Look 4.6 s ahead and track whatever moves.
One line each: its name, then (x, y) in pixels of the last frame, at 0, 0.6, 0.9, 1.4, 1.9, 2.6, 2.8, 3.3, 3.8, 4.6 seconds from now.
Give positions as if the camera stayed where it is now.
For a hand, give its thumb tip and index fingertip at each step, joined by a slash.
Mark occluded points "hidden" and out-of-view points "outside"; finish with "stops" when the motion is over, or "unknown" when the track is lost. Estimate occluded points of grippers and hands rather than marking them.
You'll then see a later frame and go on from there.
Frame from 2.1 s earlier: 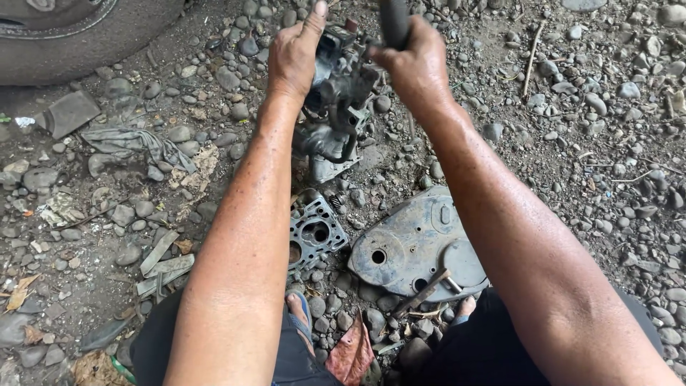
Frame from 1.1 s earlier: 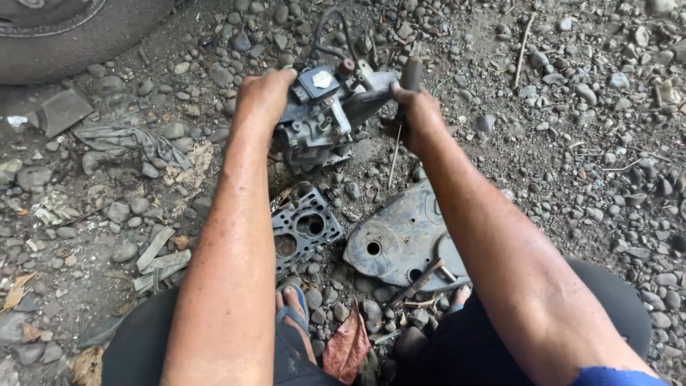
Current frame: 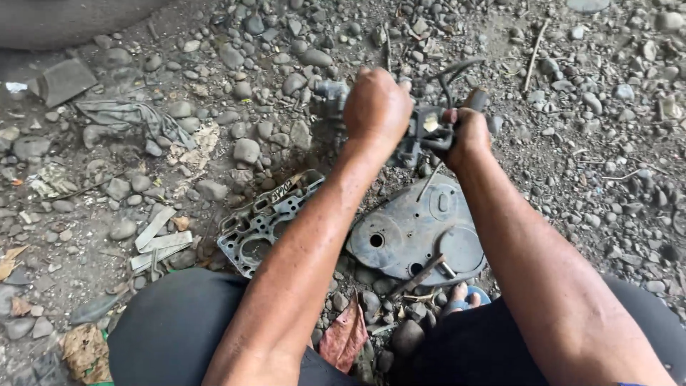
metal intake manifold with throttle body and hoses: (413, 131) (395, 91) (365, 77) (334, 62) (336, 56) (333, 61) (334, 63) (335, 63) (331, 62) (339, 62)
screwdriver with black and orange handle: (472, 107) outside outside outside outside outside outside outside outside hidden
left hand: (402, 85)/(395, 96) (364, 51)/(370, 62) (339, 32)/(340, 40) (301, 9)/(295, 6) outside outside outside outside outside outside
right hand: (447, 115)/(451, 114) outside outside outside outside outside outside outside (362, 2)/outside outside

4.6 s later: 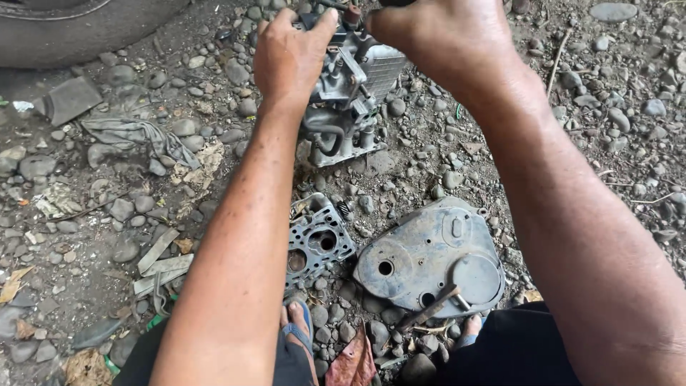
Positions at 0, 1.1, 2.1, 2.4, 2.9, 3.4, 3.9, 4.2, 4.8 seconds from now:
metal intake manifold with throttle body and hoses: (346, 91) (340, 67) (341, 70) (360, 64) (377, 61) (358, 68) (377, 69) (379, 83) (359, 106)
screwdriver with black and orange handle: hidden (374, 13) (376, 10) (411, 8) (435, 6) outside (428, 5) (425, 21) (394, 46)
small dark cylindrical engine part: hidden hidden hidden hidden hidden (286, 119) (295, 93) (331, 108) (340, 119)
left hand: (332, 12)/(296, 16) (242, 52)/(245, 50) (313, 172)/(294, 167) (308, 179)/(295, 158) (288, 164)/(284, 163) (280, 106)/(283, 110) (298, 73)/(308, 84) (335, 94)/(343, 99) (317, 106)/(334, 114)
right hand: (381, 28)/(408, 18) (371, 42)/(389, 22) (372, 45)/(370, 9) (403, 37)/(426, 13) (421, 34)/(431, 4) (394, 38)/outside (415, 60)/(407, 7) (414, 78)/(407, 19) (381, 94)/(371, 47)

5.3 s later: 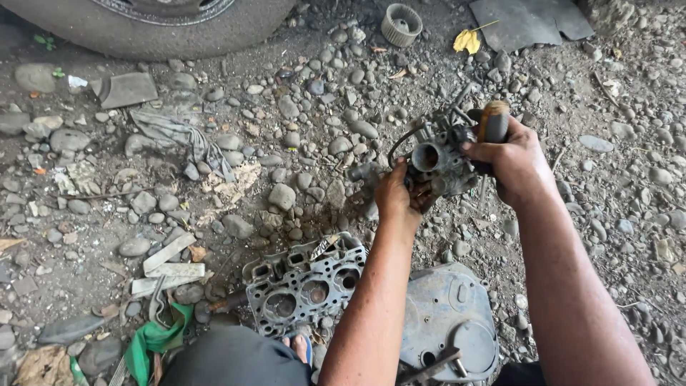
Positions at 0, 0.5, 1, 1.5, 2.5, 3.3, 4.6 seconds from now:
screwdriver with black and orange handle: (493, 127) (481, 136) (492, 136) (494, 137) (507, 138) (508, 137) (498, 136)
left hand: (401, 158)/(404, 169) (402, 179)/(402, 172) (408, 170)/(407, 170) (398, 170)/(402, 175) (401, 170)/(406, 167) (416, 177)/(415, 160) (411, 176)/(408, 168)
right hand: (461, 151)/(476, 124) (454, 164)/(457, 121) (466, 163)/(466, 122) (469, 165)/(469, 124) (479, 164)/(481, 123) (480, 165)/(483, 125) (454, 168)/(478, 135)

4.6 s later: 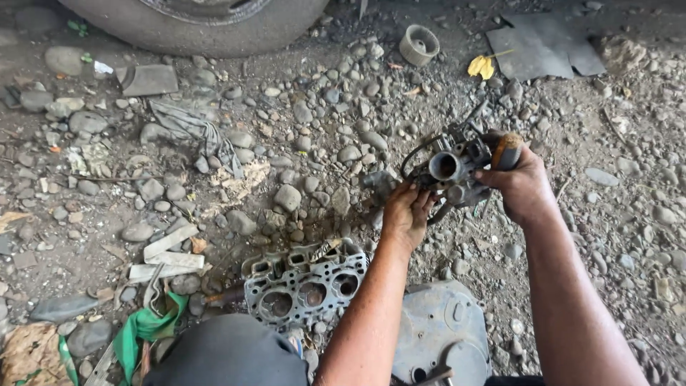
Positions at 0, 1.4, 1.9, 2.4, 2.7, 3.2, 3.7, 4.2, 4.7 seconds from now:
right hand: (460, 181)/(486, 151) (480, 175)/(487, 137) (478, 174)/(487, 136) (481, 177)/(488, 136) stops

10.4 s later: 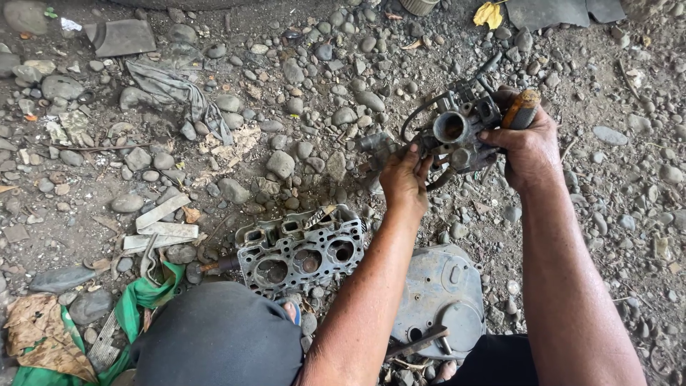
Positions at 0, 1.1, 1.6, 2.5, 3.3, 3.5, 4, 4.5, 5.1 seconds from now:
metal intake manifold with throttle body and hoses: (452, 137) (452, 137) (454, 142) (463, 146) (450, 146) (449, 146) (447, 149) (443, 146) (440, 146)
screwdriver with black and orange handle: (520, 113) (518, 112) (522, 119) (530, 125) (510, 119) (509, 117) (509, 118) (504, 116) (503, 117)
small dark cylindrical engine part: (420, 145) (418, 149) (418, 151) (431, 148) (420, 151) (419, 154) (416, 156) (414, 155) (410, 155)
left hand: (415, 148)/(411, 146) (417, 153)/(416, 145) (423, 151)/(418, 144) (432, 163)/(425, 136) (425, 169)/(414, 144) (420, 172)/(416, 145) (407, 155)/(413, 149) (406, 156)/(407, 149) (407, 161)/(404, 143)
right hand: (486, 141)/(495, 96) (487, 140)/(494, 93) (475, 143)/(499, 100) (488, 150)/(505, 104) (464, 149)/(483, 106) (465, 145)/(483, 103) (465, 147)/(484, 101) (459, 147)/(479, 102) (456, 145)/(477, 101)

